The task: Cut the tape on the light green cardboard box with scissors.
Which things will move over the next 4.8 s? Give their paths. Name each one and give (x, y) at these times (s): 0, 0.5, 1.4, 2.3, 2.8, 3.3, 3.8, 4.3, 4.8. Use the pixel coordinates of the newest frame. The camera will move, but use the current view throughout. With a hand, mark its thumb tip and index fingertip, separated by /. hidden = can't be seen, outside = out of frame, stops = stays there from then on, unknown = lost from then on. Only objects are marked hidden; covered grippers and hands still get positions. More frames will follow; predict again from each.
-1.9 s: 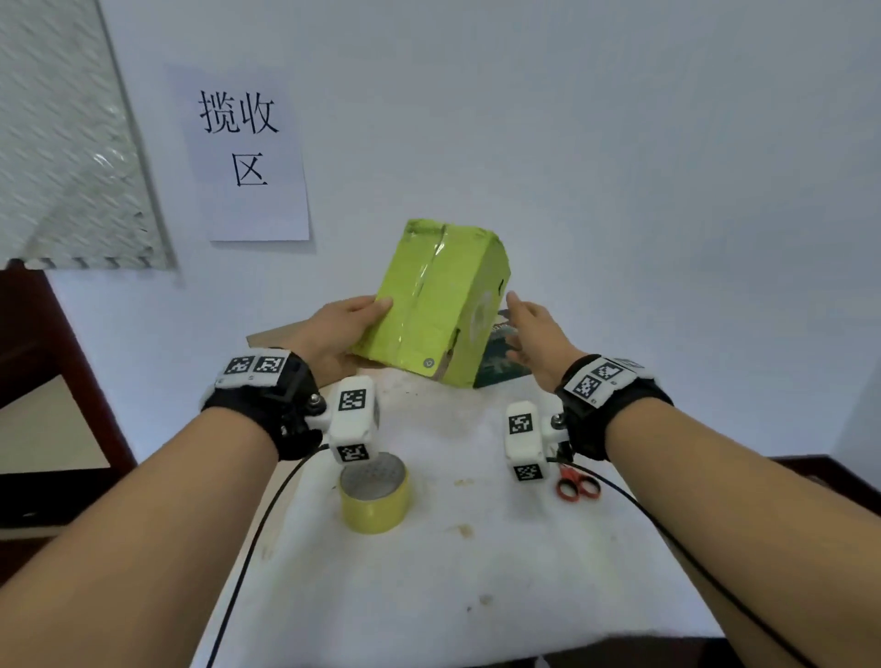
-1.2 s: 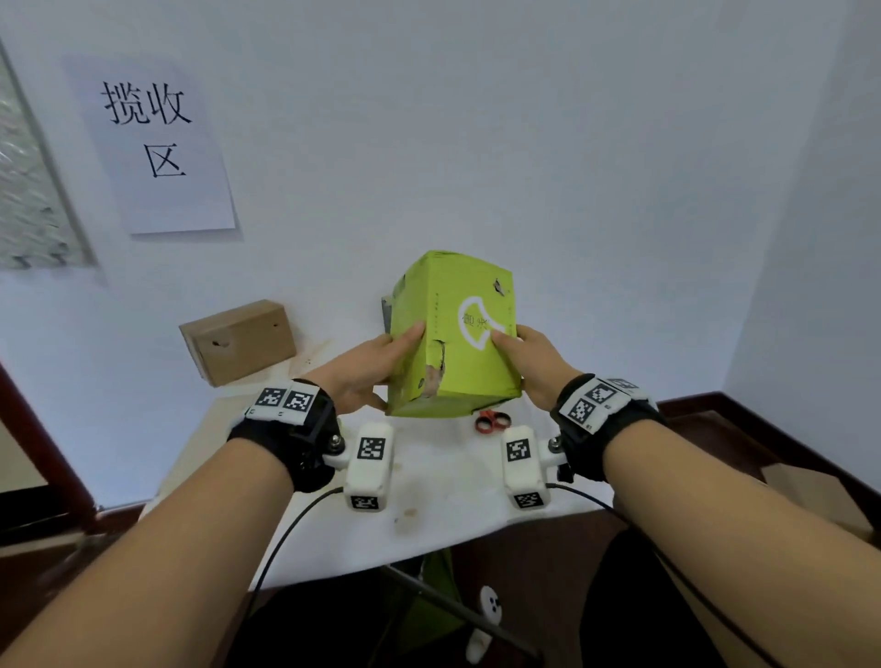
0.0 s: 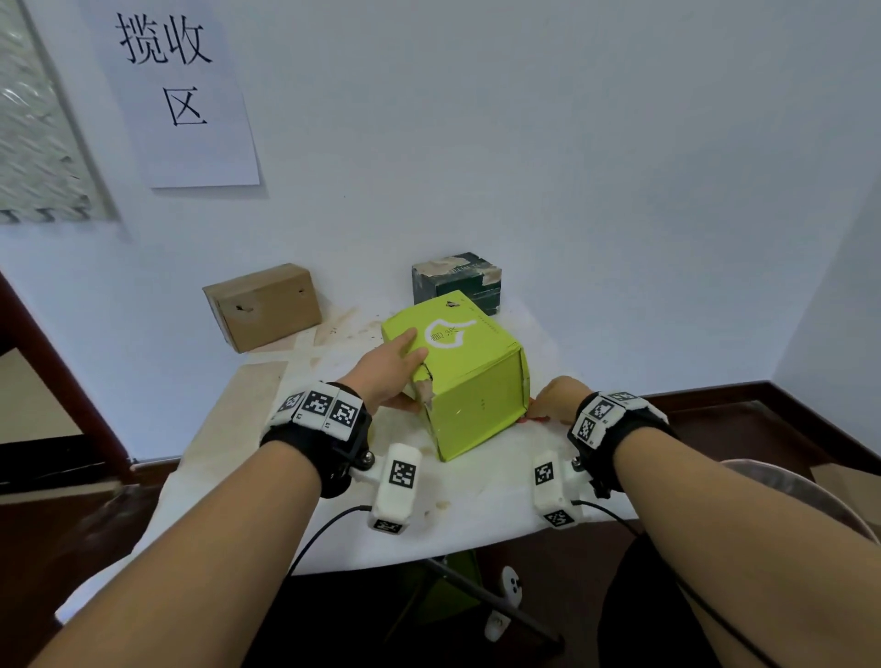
light green cardboard box: (458, 372) (460, 373) (478, 372) (499, 366) stops
red-handled scissors: (531, 416) (541, 421) (558, 315) (589, 313) (589, 330) (577, 326) (585, 351) (572, 347) (563, 349)
left hand: (425, 347)/(418, 329) (427, 360)/(417, 329) (455, 353)/(458, 339) (546, 371)/(517, 343) (532, 379)/(515, 352) stops
right hand: (512, 412)/(539, 414) (535, 411)/(554, 410) (553, 321)/(567, 316) (609, 314)/(610, 304) (607, 301)/(599, 302) (565, 310)/(555, 310) (596, 333)/(594, 337) (582, 322)/(574, 323) (570, 324)/(562, 325)

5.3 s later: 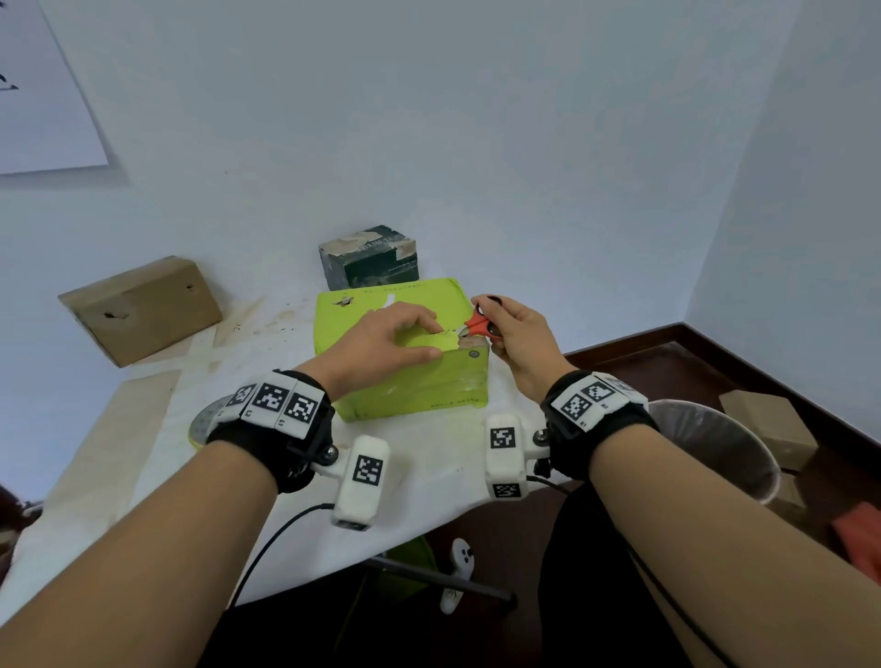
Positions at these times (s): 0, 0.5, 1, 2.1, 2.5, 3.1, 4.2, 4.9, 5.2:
red-handled scissors: (476, 325) (507, 302) (473, 300) (517, 292) (502, 266) (505, 316) (514, 319) stops
left hand: (439, 351)/(440, 334) (441, 357)/(443, 340) (443, 360)/(443, 342) (444, 362)/(442, 342) (444, 367)/(442, 349) (454, 373)/(460, 358) (466, 371)/(462, 367) (470, 365)/(464, 365) (461, 364)/(468, 365)
right hand: (480, 301)/(472, 302) (512, 270)/(504, 273) (453, 270)/(445, 276) (538, 276)/(529, 278) (484, 285)/(478, 282) (445, 318)/(474, 323) (443, 313)/(474, 337) (449, 314)/(470, 335) (450, 319)/(469, 335)

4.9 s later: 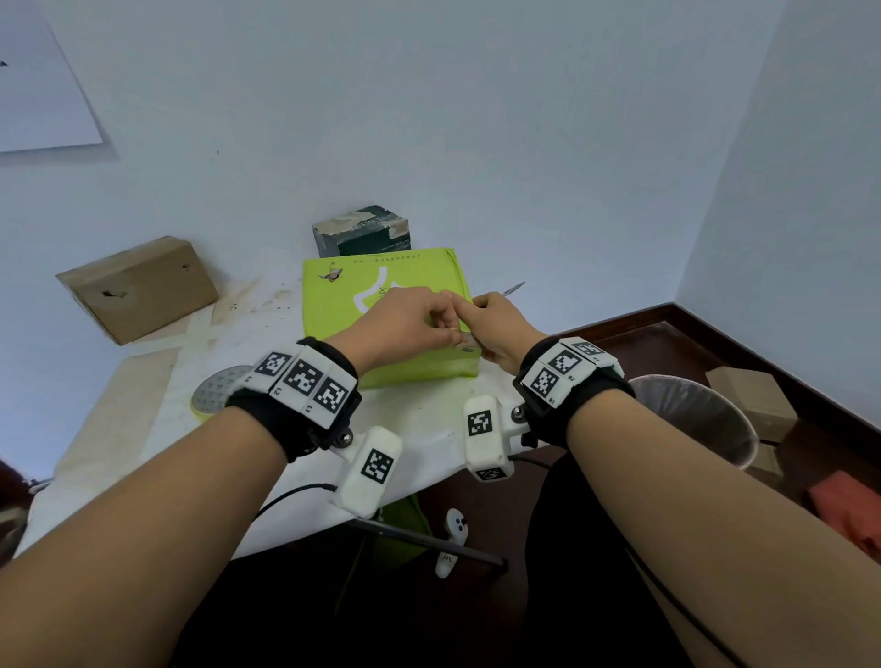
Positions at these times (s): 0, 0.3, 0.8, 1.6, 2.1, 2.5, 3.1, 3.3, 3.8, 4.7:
red-handled scissors: (504, 293) (505, 295) (506, 297) (496, 285) (499, 295) (499, 302) (505, 300) (493, 340) (491, 360) (491, 360)
yellowish roll of clear tape: (219, 394) (219, 394) (219, 394) (219, 394) (219, 394) (219, 394) (219, 394) (219, 394) (219, 394) (214, 418)
left hand: (459, 335)/(453, 335) (451, 333)/(457, 335) (450, 334)/(457, 335) (426, 338)/(417, 287) (425, 338)/(416, 286) (426, 338)/(418, 286) (424, 337)/(417, 287) (424, 334)/(418, 286) (423, 327)/(418, 286) (275, 395)/(246, 388)
right hand: (440, 288)/(461, 309) (440, 292)/(460, 308) (440, 294)/(458, 308) (448, 280)/(457, 315) (438, 310)/(448, 304) (443, 308)/(451, 308) (489, 298)/(480, 306) (499, 344)/(503, 321) (498, 345)/(499, 352) (445, 258)/(420, 241)

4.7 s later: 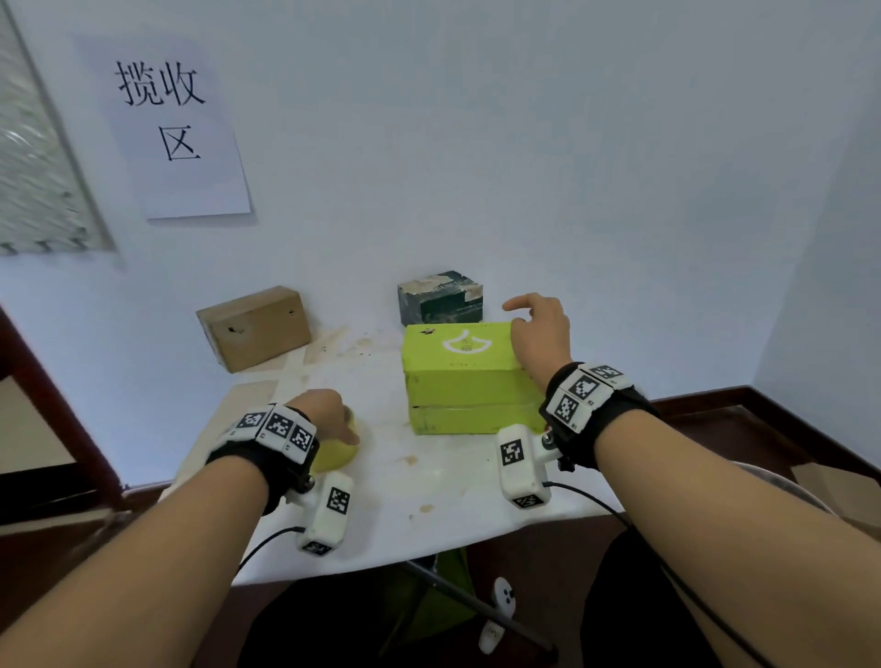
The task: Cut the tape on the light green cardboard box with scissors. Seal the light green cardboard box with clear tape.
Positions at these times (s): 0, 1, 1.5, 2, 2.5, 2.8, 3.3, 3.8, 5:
light green cardboard box: (471, 377) (471, 377) (471, 377) (476, 377) (447, 368) (437, 367) (431, 372) stops
yellowish roll of clear tape: (332, 441) (456, 286) (542, 317) (586, 392) (532, 397) (512, 395) (518, 389) (519, 383) (515, 366)
left hand: (363, 431)/(337, 422) (449, 295)/(455, 293) (531, 314)/(536, 318) (447, 383)/(468, 353) (393, 364)/(427, 338) (380, 363)/(416, 338) (482, 322)/(483, 347) (482, 340)/(479, 337) (478, 322)/(471, 332)
right hand: (525, 324)/(503, 309) (467, 253)/(461, 248) (546, 274)/(541, 282) (563, 341)/(565, 355) (499, 345)/(502, 364) (483, 344)/(487, 364) (484, 322)/(485, 357) (488, 311)/(492, 346) (499, 318)/(509, 338)

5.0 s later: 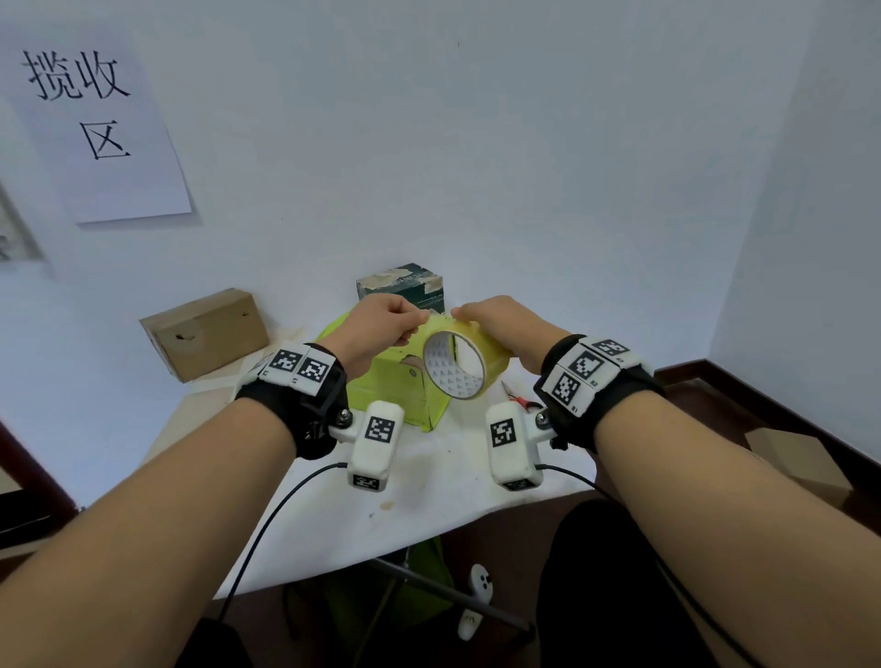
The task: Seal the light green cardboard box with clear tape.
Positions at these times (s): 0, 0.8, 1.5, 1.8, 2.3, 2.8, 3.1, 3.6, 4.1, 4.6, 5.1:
yellowish roll of clear tape: (464, 357) (469, 391) (457, 359) (454, 358) (456, 373) (464, 374) (460, 372) (456, 373) (455, 379) stops
left hand: (428, 314)/(421, 324) (433, 336)/(430, 345) (414, 319)/(410, 337) (396, 311)/(396, 328) (365, 320)/(363, 336) (378, 322)/(369, 338) (377, 325)/(367, 338) (378, 326)/(369, 339) (377, 330)/(369, 341) (380, 335)/(370, 344) (374, 338)/(371, 332)
right hand: (448, 309)/(460, 328) (443, 349)/(437, 346) (441, 300)/(467, 330) (429, 305)/(463, 328) (426, 328)/(455, 350) (442, 340)/(452, 339) (434, 338)/(443, 338) (432, 336)/(441, 334) (434, 339)/(441, 337) (432, 343)/(441, 342) (426, 345)/(442, 343)

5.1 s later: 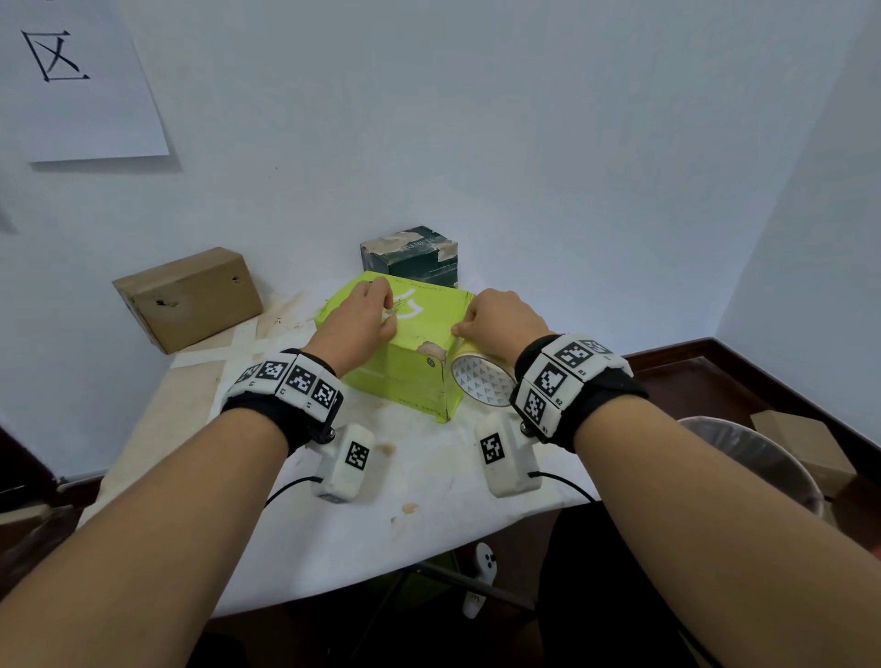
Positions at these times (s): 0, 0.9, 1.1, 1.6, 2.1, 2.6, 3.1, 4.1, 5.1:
light green cardboard box: (401, 344) (403, 344) (406, 344) (409, 337) (417, 340) (414, 340) (417, 340) (435, 343) (430, 344)
yellowish roll of clear tape: (485, 370) (486, 373) (480, 381) (382, 394) (382, 394) (382, 394) (382, 394) (364, 389) (372, 415)
left hand: (390, 315)/(387, 307) (381, 332)/(408, 319) (385, 339)/(407, 321) (357, 337)/(397, 318) (341, 341)/(381, 314) (369, 345)/(376, 344) (352, 329)/(349, 356) (370, 333)/(375, 367) (377, 371)/(377, 378)
right hand: (452, 325)/(468, 322) (452, 327)/(467, 336) (447, 330)/(466, 341) (452, 304)/(465, 291) (455, 329)/(444, 323) (399, 336)/(375, 331) (396, 338)/(376, 325) (402, 339)/(384, 324) (403, 340)/(385, 323)

